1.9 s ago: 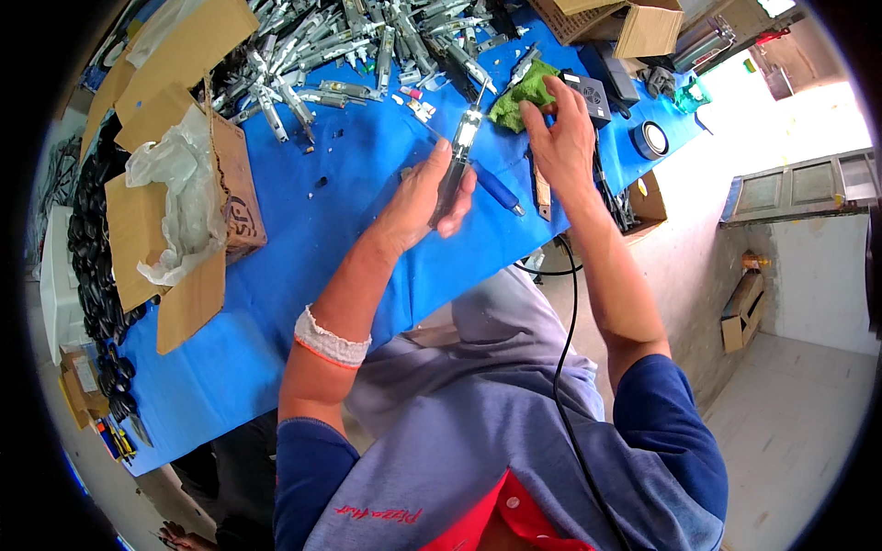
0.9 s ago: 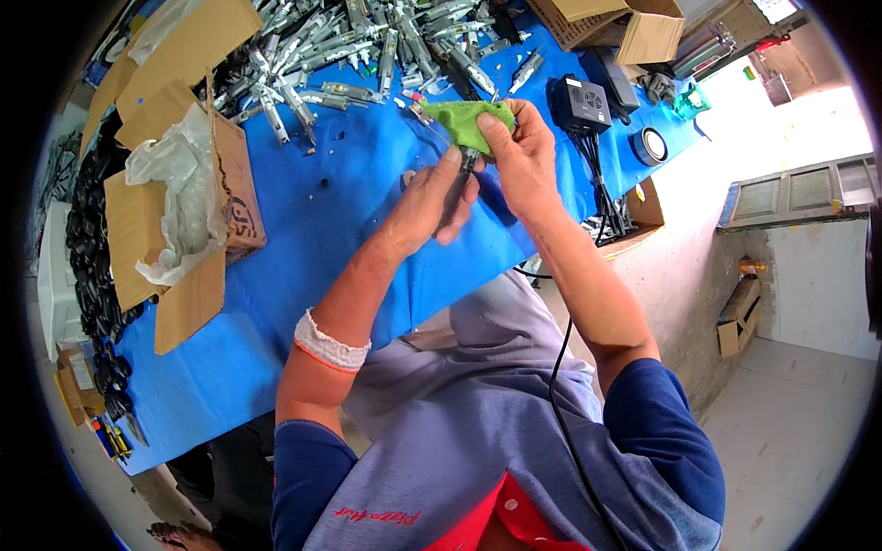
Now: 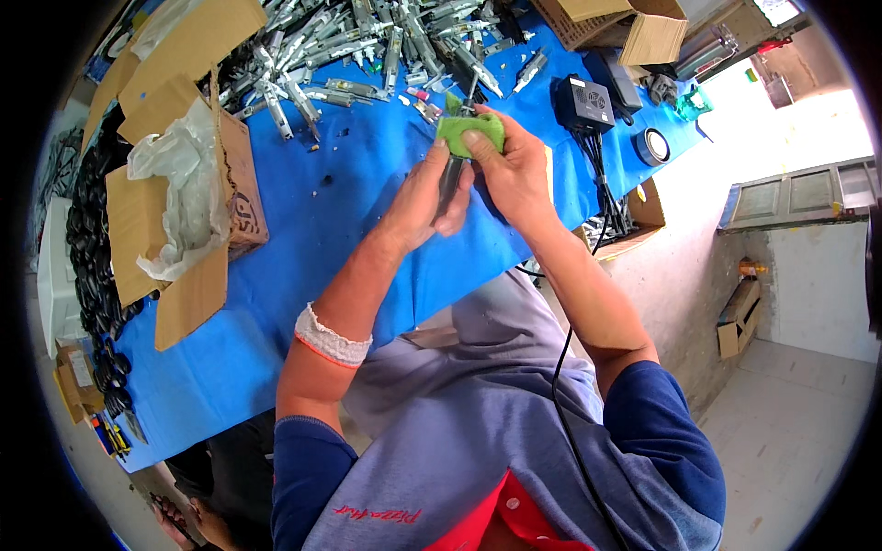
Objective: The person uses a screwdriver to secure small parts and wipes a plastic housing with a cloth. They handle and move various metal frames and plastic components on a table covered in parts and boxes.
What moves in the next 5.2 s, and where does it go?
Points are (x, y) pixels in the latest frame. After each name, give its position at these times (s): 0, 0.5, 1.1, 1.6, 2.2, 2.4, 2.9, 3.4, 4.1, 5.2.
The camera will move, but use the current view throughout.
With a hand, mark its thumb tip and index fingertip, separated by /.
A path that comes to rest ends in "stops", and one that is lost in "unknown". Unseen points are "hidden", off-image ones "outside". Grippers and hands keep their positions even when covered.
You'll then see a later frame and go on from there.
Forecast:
slim metal and dark plastic component with shaft: (453, 165) (452, 167) (468, 159) (472, 158) (469, 158) (469, 155) (472, 159) (468, 168) (463, 170) (465, 149)
green cloth: (470, 131) (466, 135) (472, 107) (485, 103) (482, 111) (499, 107) (481, 108) (479, 120) (481, 117) (517, 107)
left hand: (437, 139)/(467, 184) (434, 135)/(465, 183) (453, 141)/(471, 200) (455, 141)/(473, 197) (452, 142)/(471, 195) (451, 141)/(468, 196) (457, 144)/(471, 201) (456, 143)/(470, 200) (448, 140)/(469, 193) (446, 136)/(469, 190)
right hand: (464, 138)/(473, 109) (471, 142)/(456, 136) (477, 112)/(457, 104) (479, 107)/(478, 113) (477, 117)/(469, 114) (498, 109)/(484, 109) (478, 116)/(470, 107) (483, 131)/(463, 123) (472, 137)/(466, 135) (518, 110)/(522, 92)

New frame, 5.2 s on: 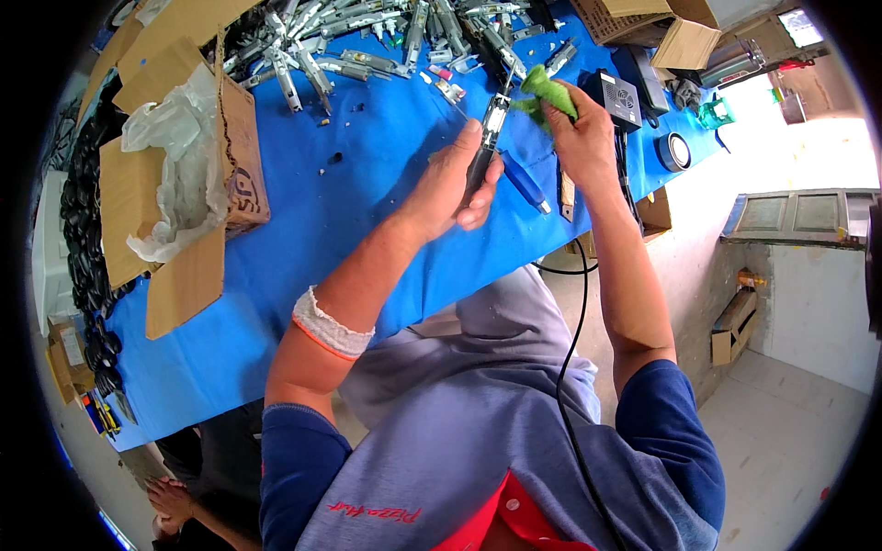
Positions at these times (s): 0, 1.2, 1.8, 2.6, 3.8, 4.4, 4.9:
slim metal and dark plastic component with shaft: (489, 136) (489, 131) (440, 193) (460, 275) (469, 270) stops
blue-handled screwdriver: (518, 176) (538, 164) (597, 220) (602, 308) (538, 297) (526, 301) (452, 311)
left hand: (470, 120)/(489, 179) (471, 126)/(492, 181) (418, 190)/(453, 236) (443, 280)/(475, 315) (448, 276)/(481, 316) (451, 274)/(483, 317) (456, 272)/(486, 316)
right hand: (546, 100)/(551, 82) (539, 190)/(555, 173) (611, 216)/(605, 210) (647, 270)/(651, 276) (601, 259)/(618, 263) (596, 260)/(615, 264) (617, 190)/(572, 235)

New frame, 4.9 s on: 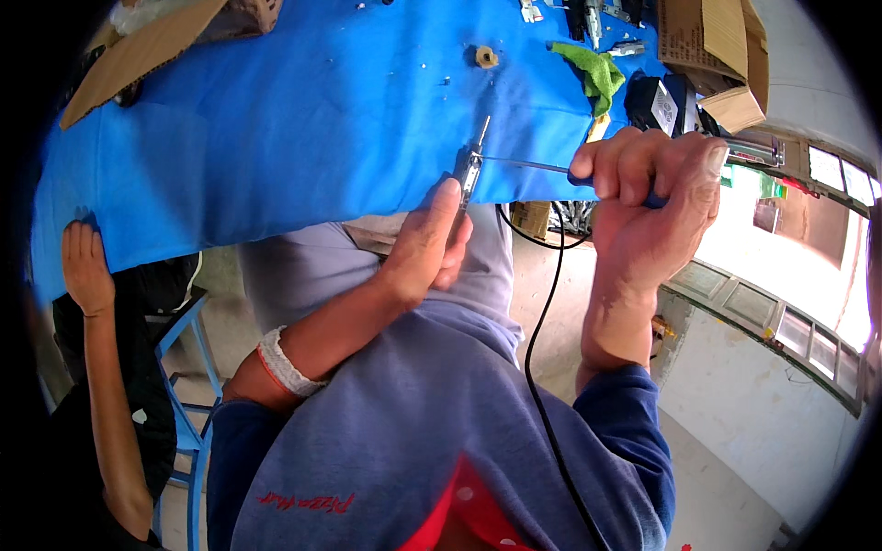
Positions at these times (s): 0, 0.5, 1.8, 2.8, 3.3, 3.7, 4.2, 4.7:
blue-handled screwdriver: (576, 175) (572, 154) (576, 152) (552, 148) (568, 155) (548, 154) (561, 173) (562, 142)
left hand: (449, 178)/(457, 240) (446, 186)/(450, 248) (442, 184)/(447, 246) (433, 183)/(443, 253) (436, 183)/(445, 249) (436, 185)/(447, 255) (440, 196)/(457, 267) (432, 178)/(441, 248)
right hand: (727, 162)/(652, 181) (735, 129)/(672, 171) (733, 150)/(687, 172) (724, 188)/(664, 209) (748, 166)/(683, 188) (757, 180)/(654, 211) (703, 236)/(657, 228) (731, 139)/(677, 138)

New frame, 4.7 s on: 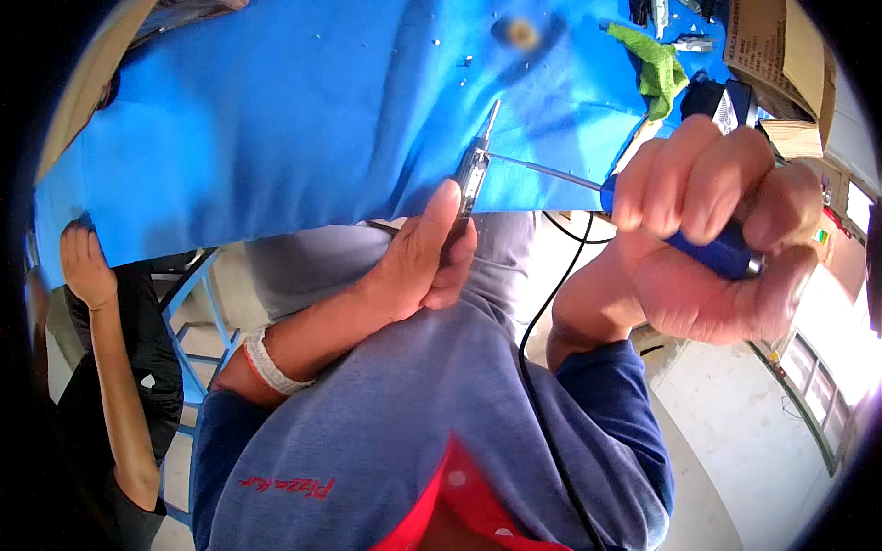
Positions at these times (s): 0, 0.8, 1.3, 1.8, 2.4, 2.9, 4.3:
slim metal and dark plastic component with shaft: (473, 175) (479, 185) (478, 189) (474, 177) (476, 176) (475, 179) (419, 299)
blue-handled screwdriver: (611, 194) (603, 210) (606, 225) (614, 197) (609, 217) (584, 203) (706, 267)
left hand: (445, 177)/(450, 256) (451, 190)/(453, 267) (449, 190)/(453, 272) (448, 175)/(450, 255) (450, 178)/(455, 255) (447, 179)/(451, 260) (525, 183)/(515, 166)
right hand: (818, 271)/(760, 242) (807, 295)/(719, 320) (750, 410)/(717, 338) (815, 310)/(750, 255) (785, 295)/(713, 293) (751, 355)/(696, 320) (841, 333)/(791, 349)

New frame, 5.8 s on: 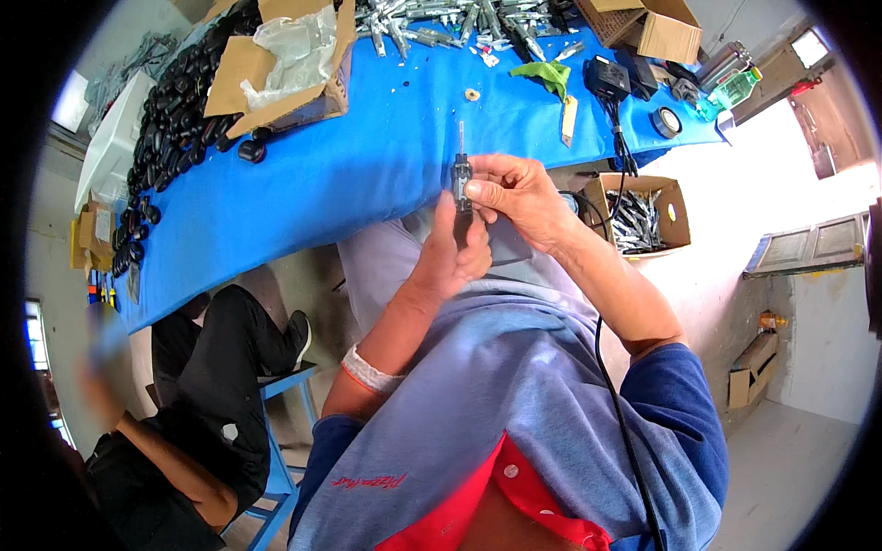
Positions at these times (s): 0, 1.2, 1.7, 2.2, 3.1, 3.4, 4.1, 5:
left hand: (440, 188)/(477, 232) (440, 190)/(472, 232) (438, 193)/(475, 231) (440, 196)/(471, 235) (439, 197)/(470, 236) (439, 197)/(472, 235) (440, 198)/(468, 238) (431, 199)/(459, 231)
right hand: (469, 188)/(456, 176) (468, 185)/(453, 177) (467, 187)/(452, 177) (467, 187)/(451, 179) (466, 188)/(450, 182) (467, 188)/(451, 182) (467, 188)/(450, 185) (450, 181)/(432, 184)

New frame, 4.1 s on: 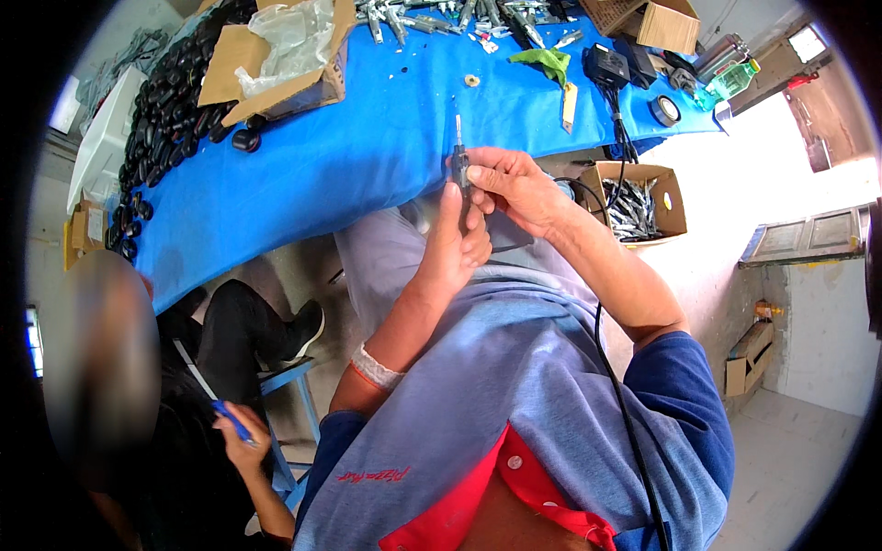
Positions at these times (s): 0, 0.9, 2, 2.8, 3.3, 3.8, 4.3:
slim metal and dark plastic component with shaft: (460, 172) (446, 167) (77, 362) stops
left hand: (442, 183)/(471, 224) (432, 184)/(461, 217) (355, 236)/(371, 251) (369, 230)/(369, 243) (382, 223)/(372, 223) (394, 216)/(378, 211) (400, 217)/(388, 224)
right hand: (470, 173)/(451, 170) (452, 166)/(433, 169) (503, 116)/(506, 135) (514, 120)/(506, 137) (512, 118)/(510, 135) (511, 113)/(513, 130) (509, 113)/(514, 128)

